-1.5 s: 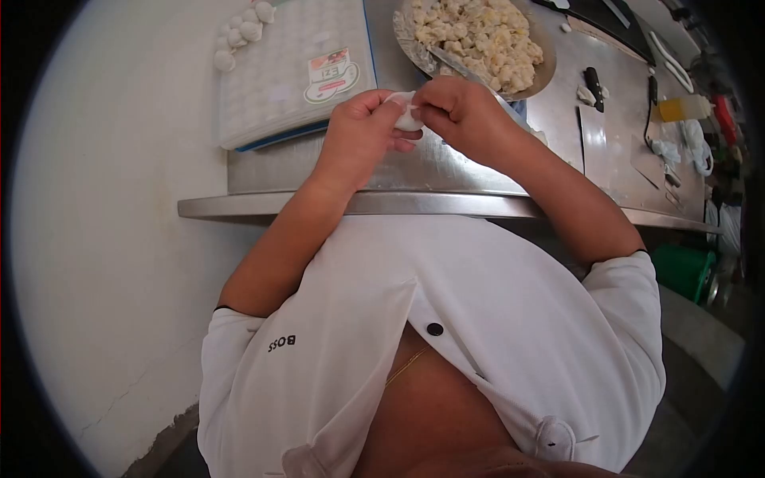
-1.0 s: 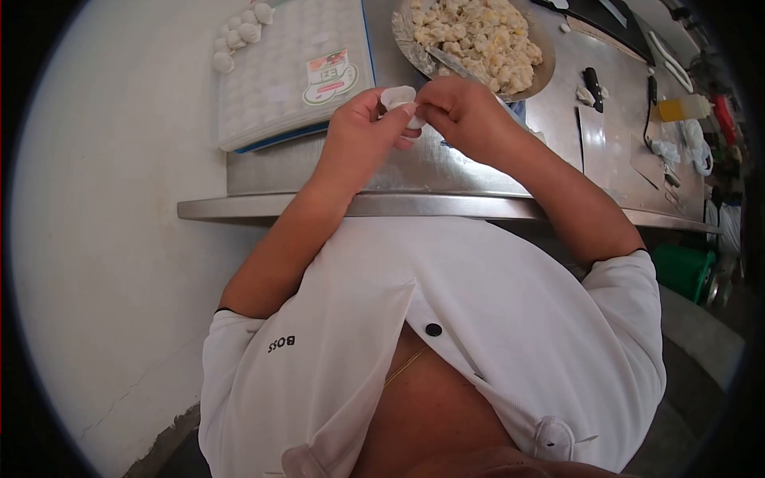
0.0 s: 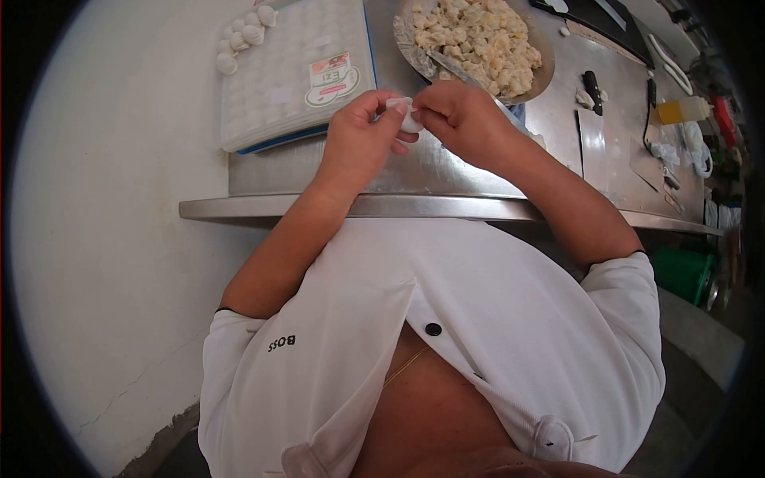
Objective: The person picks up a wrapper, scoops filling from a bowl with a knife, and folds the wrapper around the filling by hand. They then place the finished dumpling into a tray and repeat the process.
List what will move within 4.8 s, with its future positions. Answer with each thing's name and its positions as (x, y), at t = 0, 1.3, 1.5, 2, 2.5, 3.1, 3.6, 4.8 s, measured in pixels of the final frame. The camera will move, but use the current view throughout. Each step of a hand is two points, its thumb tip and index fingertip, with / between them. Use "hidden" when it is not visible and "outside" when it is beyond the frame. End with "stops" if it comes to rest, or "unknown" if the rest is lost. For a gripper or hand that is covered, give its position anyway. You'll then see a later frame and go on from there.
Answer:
white dumpling: (405, 115) (407, 117) (403, 116) (393, 103) (398, 117) (374, 117) (246, 100) (225, 61)
left hand: (402, 99)/(405, 97) (384, 98)/(410, 104) (382, 97)/(407, 101) (392, 90)/(391, 84) (387, 91)/(407, 98) (363, 90)/(378, 96) (230, 83)/(260, 84) (247, 111)/(254, 117)
right hand: (425, 111)/(422, 104) (427, 104)/(417, 108) (423, 105)/(413, 111) (417, 84)/(426, 107) (411, 104)/(415, 106) (393, 91)/(391, 99) (269, 97)/(265, 78) (233, 64)/(247, 56)

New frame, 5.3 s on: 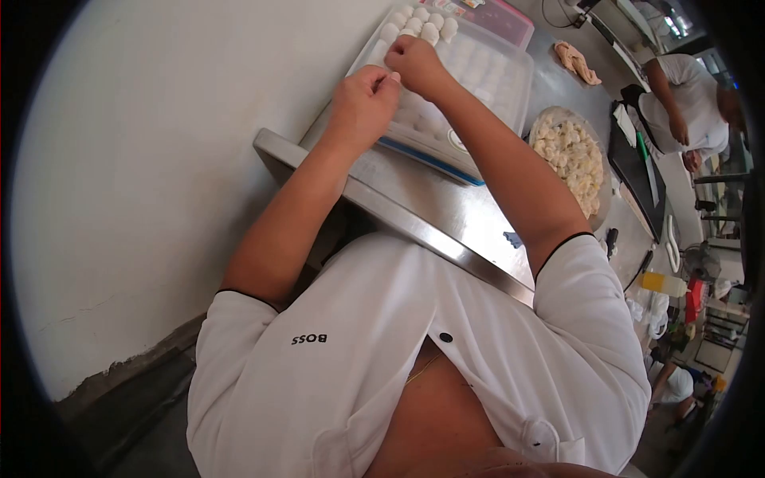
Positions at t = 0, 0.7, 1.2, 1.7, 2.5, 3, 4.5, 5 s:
white dumpling wrapper: (421, 116) (501, 201) (529, 210) (522, 204) (519, 205) (518, 203) (513, 209) (510, 220)
left hand: (395, 77)/(391, 82) (509, 195)/(509, 190) (544, 209)/(549, 209) (532, 212)/(534, 204) (530, 207)/(534, 204) (530, 203)/(535, 201) (525, 196)/(522, 192) (532, 209)/(530, 198)
right hand: (387, 55)/(389, 51) (527, 196)/(522, 188) (554, 215)/(547, 204) (549, 217)/(546, 217) (553, 212)/(548, 218) (547, 219)/(538, 219) (555, 207)/(539, 205) (547, 216)/(537, 215)

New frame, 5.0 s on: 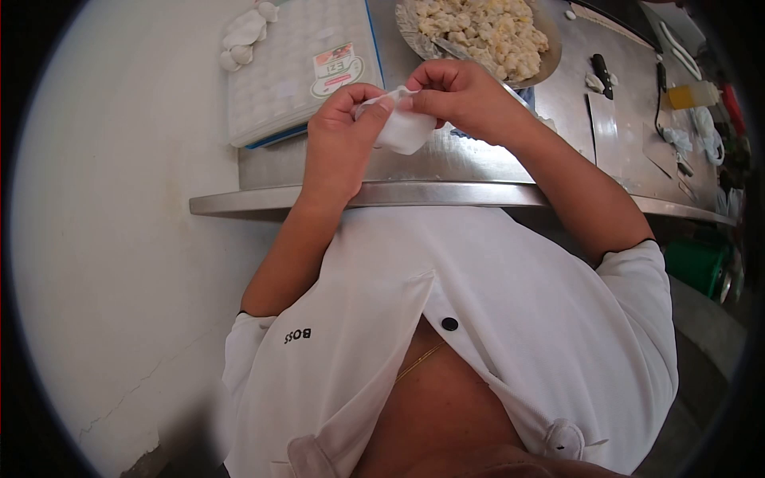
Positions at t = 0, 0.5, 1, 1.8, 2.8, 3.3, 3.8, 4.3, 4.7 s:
white dumpling wrapper: (402, 123) (422, 96) (403, 104) (384, 87) (425, 89) (426, 70) (406, 70) (381, 70) (365, 60)
metal table knife: (454, 51) (470, 63) (481, 71) hidden (487, 65) (483, 86) (466, 87) (467, 69) hidden
left hand: (387, 99)/(382, 91) (359, 87)/(366, 89) (406, 118)/(402, 123) (373, 69)/(382, 62) (414, 52)/(421, 65) (397, 30)/(413, 40) (376, 33)/(398, 34) (337, 35)/(366, 31) (317, 32)/(355, 26)
right hand: (410, 93)/(410, 98) (421, 62)/(419, 73) (495, 95)/(499, 79) (490, 57)/(483, 52) (514, 77)/(507, 74) (523, 107)/(508, 100) (532, 126)/(517, 109) (488, 86)/(489, 71) (403, 87)/(406, 57)

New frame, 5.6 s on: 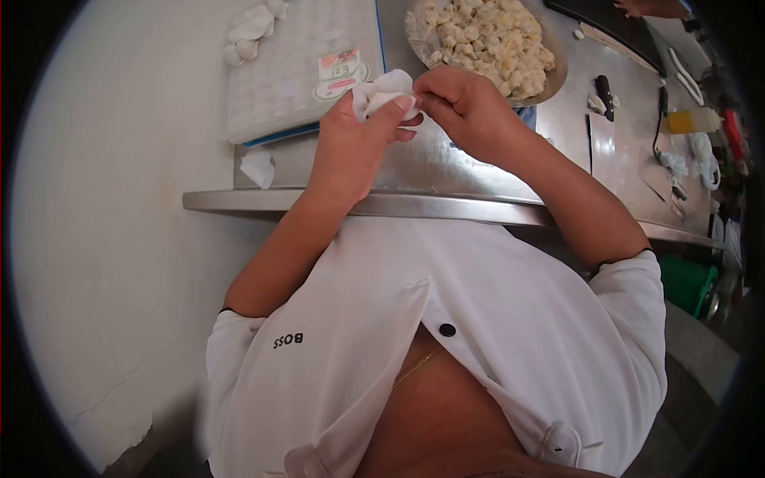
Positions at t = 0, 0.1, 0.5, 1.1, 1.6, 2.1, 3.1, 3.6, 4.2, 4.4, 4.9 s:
white dumpling wrapper: (386, 96) (384, 94) (392, 101) (391, 107) (403, 107) (407, 108) (413, 111) (414, 114) (402, 111) (407, 114) (408, 101)
left hand: (405, 96)/(401, 82) (399, 91)/(398, 83) (401, 92)/(404, 88) (404, 101)/(406, 93) (403, 97)/(410, 96) (400, 96)/(404, 91) (406, 98)/(409, 98) (409, 100)/(410, 98) (382, 88)/(411, 93) (388, 89)/(413, 96) (412, 103)/(407, 76)
right hand: (419, 96)/(419, 91) (419, 95)/(420, 89) (423, 99)/(421, 91) (424, 98)/(418, 88) (429, 106)/(423, 100) (428, 107)/(422, 101) (429, 103)/(426, 95) (431, 105)/(429, 98) (426, 103)/(414, 103) (420, 109)/(420, 111) (419, 91)/(423, 104)

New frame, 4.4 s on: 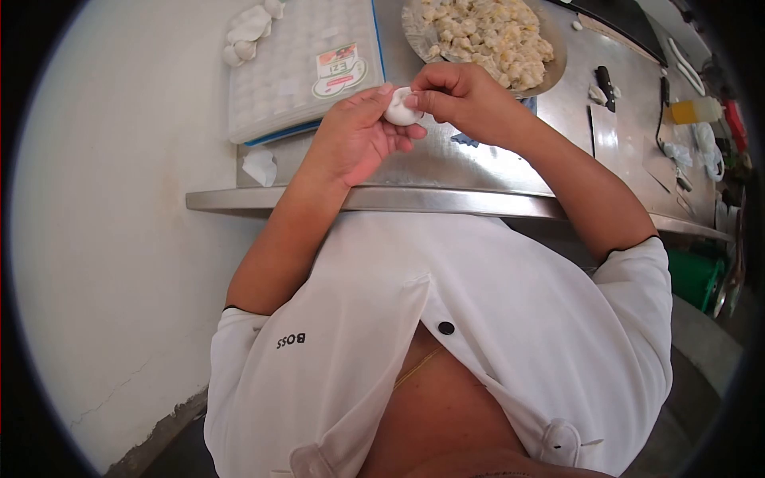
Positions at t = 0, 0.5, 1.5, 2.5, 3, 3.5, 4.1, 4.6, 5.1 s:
white dumpling wrapper: (403, 106) (402, 91) (306, 47) (273, 9) (279, 7) (285, 4) stops
left hand: (384, 83)/(410, 89) (408, 95)/(402, 69) (291, 28)/(314, 36) (236, 12)/(238, 6) (250, 167)/(241, 165) (260, 169)/(241, 171) (259, 171)/(248, 166) stops
right hand: (417, 101)/(418, 103) (415, 83)/(420, 96) (319, 58)/(307, 35) (283, 3)/(291, 1) (367, 96)/(372, 88) (416, 122)/(419, 114) (436, 134)/(436, 115) (442, 135)/(445, 115) (449, 139)/(450, 122)

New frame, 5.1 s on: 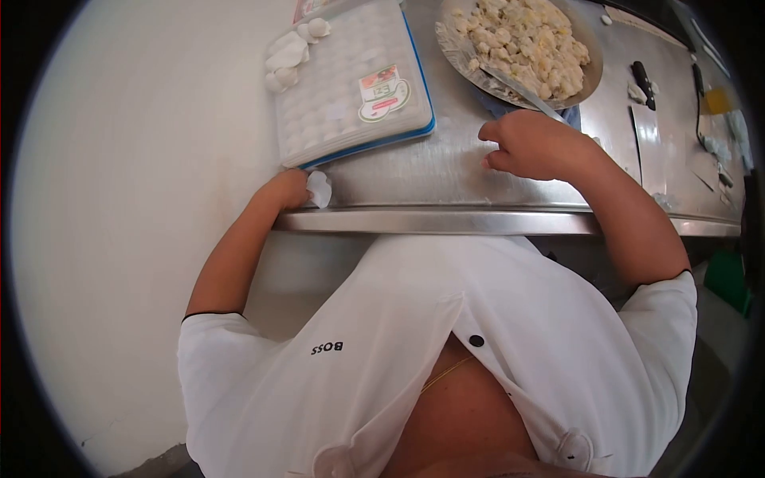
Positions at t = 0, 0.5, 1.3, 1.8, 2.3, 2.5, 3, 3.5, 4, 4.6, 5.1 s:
white dumpling wrapper: (319, 189) (319, 188) (422, 103) (428, 115) (414, 107) (411, 112) (412, 116) (412, 111) (413, 114) (442, 91) (486, 125)
left hand: (311, 195)/(302, 184) (307, 193)/(303, 185) (371, 117)/(376, 111) (401, 102)/(414, 99) (391, 101)/(398, 85) (386, 109)/(391, 92) (384, 114)/(394, 93) (380, 114)/(392, 93) (372, 119)/(387, 95) (410, 112)/(441, 121) (461, 140)/(470, 141)
right hand: (495, 160)/(496, 141) (496, 157)/(499, 138) (437, 102)/(424, 106) (435, 100)/(439, 90) (432, 110)/(437, 106) (429, 110)/(431, 111) (432, 105)/(435, 113) (439, 89)/(439, 103) (447, 77)/(439, 93) (451, 114)/(448, 101) (553, 122)/(552, 102)

